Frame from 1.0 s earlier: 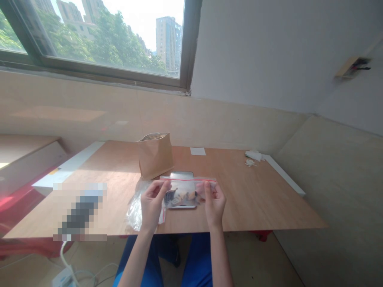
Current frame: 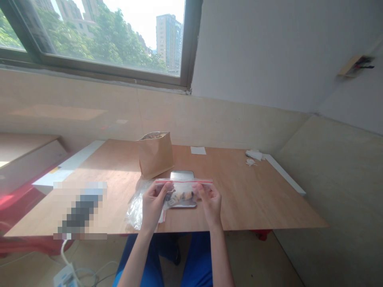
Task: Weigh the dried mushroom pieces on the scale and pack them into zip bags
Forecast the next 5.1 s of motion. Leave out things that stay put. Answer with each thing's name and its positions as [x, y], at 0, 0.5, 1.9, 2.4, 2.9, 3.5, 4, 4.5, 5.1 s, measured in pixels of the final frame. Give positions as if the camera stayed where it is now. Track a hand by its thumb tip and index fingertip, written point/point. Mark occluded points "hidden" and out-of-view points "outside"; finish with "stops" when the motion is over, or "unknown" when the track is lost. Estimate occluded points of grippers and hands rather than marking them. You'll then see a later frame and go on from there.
clear zip bag with red seal: [183, 194] [183, 195] [184, 198] [184, 197] [183, 198] [182, 196] [182, 195] [184, 195] [224, 193]
left hand: [170, 182]/[170, 184] [170, 183]/[170, 184] [179, 190]/[180, 189] [180, 189]/[181, 189] [181, 190]/[182, 191] [181, 188]/[180, 188] [174, 184]/[177, 186] [163, 180]/[174, 188] [136, 164]/[145, 164]
right hand: [197, 184]/[195, 185] [197, 185]/[196, 186] [189, 190]/[188, 189] [189, 188]/[188, 190] [186, 190]/[185, 191] [185, 187]/[183, 189] [191, 184]/[186, 190] [208, 181]/[194, 190] [239, 179]/[234, 186]

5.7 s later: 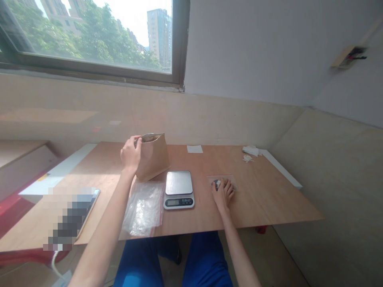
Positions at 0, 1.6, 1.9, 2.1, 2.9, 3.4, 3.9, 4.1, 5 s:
brown paper pouch: [152, 156] [160, 174] [159, 173] [160, 173] [159, 172] [158, 169] stops
pale oval dried mushroom piece: hidden hidden hidden hidden [169, 183] [179, 181] [175, 185] stops
left hand: [143, 139]/[140, 138] [156, 189]/[156, 186] [155, 188]/[155, 185] [156, 187]/[156, 185] [153, 181]/[153, 179] [143, 169]/[144, 169] [143, 173]/[144, 172] [144, 173]/[144, 172] [149, 179]/[150, 178]
right hand: [216, 184]/[224, 179] [156, 185]/[150, 182] [161, 186]/[155, 184] [165, 186]/[159, 186] [178, 184]/[178, 185] [184, 180]/[185, 180] [184, 180]/[185, 174] [185, 179]/[184, 174] [162, 176]/[155, 175]

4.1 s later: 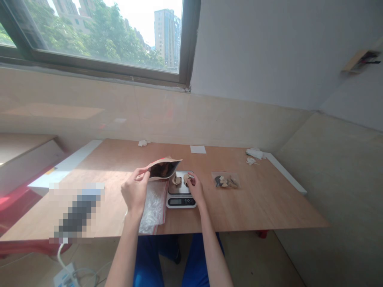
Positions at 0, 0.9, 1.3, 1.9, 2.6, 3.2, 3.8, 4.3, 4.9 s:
curled brown dried mushroom piece: hidden hidden hidden hidden [183, 183] [188, 186] [193, 181] [184, 191] [184, 186]
left hand: [149, 171]/[148, 170] [154, 177]/[154, 176] [156, 179]/[157, 176] [154, 179]/[155, 177] [153, 177]/[153, 177] [150, 175]/[151, 174] stops
right hand: [188, 179]/[188, 173] [166, 174]/[159, 173] unknown

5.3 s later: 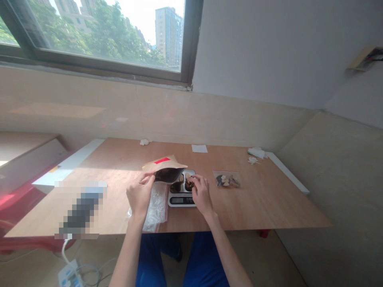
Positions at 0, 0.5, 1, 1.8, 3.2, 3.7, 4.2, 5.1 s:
brown paper pouch: [165, 168] [165, 168] [165, 168] [165, 168] [163, 169] [163, 169] [163, 167] [157, 152]
curled brown dried mushroom piece: [190, 183] [189, 185] [190, 187] [203, 184] [206, 189] stops
left hand: [153, 175]/[153, 173] [153, 175]/[154, 174] [155, 175]/[155, 174] [156, 176]/[156, 175] [154, 181]/[155, 178] [157, 180]/[158, 178] [154, 176]/[155, 174] [147, 163]/[142, 156]
right hand: [196, 186]/[187, 179] [196, 181]/[186, 181] [194, 186]/[187, 186] [204, 187]/[201, 187] [156, 181]/[154, 185] unknown

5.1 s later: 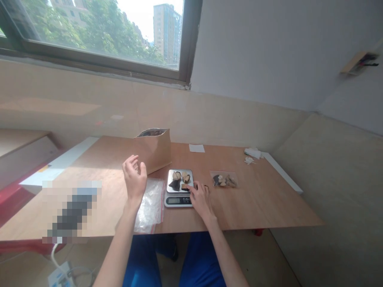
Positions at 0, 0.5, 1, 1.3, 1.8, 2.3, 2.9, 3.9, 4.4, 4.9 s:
clear zip bag with red seal: hidden [146, 201] [147, 200] [164, 188] [162, 179] [164, 182] [168, 183] [165, 181] [166, 185] [170, 185]
left hand: [143, 163]/[138, 156] [157, 193]/[155, 195] [159, 198]/[158, 202] [167, 193]/[166, 196] [155, 177]/[153, 182] [160, 173]/[158, 182] [164, 179]/[162, 184] [161, 178]/[158, 186] [163, 180]/[161, 187] [166, 182]/[165, 188]
right hand: [193, 192]/[186, 185] [202, 189]/[195, 183] [197, 192]/[190, 190] [174, 189]/[171, 189] [191, 182]/[187, 182] [187, 190]/[185, 184] [185, 179]/[183, 177] [182, 186]/[180, 184] [181, 181]/[181, 182] [168, 193]/[163, 198]

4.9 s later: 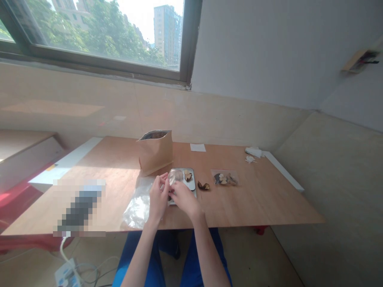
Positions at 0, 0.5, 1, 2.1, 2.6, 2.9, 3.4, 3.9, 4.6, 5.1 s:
clear zip bag with red seal: [172, 183] [167, 181] [166, 184] [170, 185] [171, 185] [172, 188] [177, 187] [173, 187] [178, 192] [179, 190]
pale oval dried mushroom piece: [178, 175] [179, 175] [179, 175] [169, 188] [170, 188] [171, 189] hidden hidden [176, 193] [179, 194]
tan dark-edged dried mushroom piece: [189, 177] hidden hidden [188, 177] [190, 176] [180, 172] [175, 176] [169, 183] [169, 188] [170, 188]
dark dried mushroom piece: [171, 186] [166, 193] [166, 194] hidden hidden hidden hidden [176, 199] [186, 201] [189, 198]
left hand: [168, 180]/[167, 186] [162, 178]/[159, 186] [161, 177]/[159, 186] [162, 178]/[160, 187] [163, 179]/[160, 187] [165, 180]/[163, 187] [177, 185]/[175, 189] [164, 178]/[162, 186] [164, 177]/[163, 175] [161, 178]/[161, 177]
right hand: [170, 191]/[165, 195] [180, 179]/[174, 174] [180, 176]/[177, 171] [188, 178]/[185, 171] [190, 180]/[187, 174] [183, 178]/[182, 169] [178, 179]/[175, 175] [181, 183]/[186, 170] [190, 183]/[180, 182] [198, 180]/[194, 180]

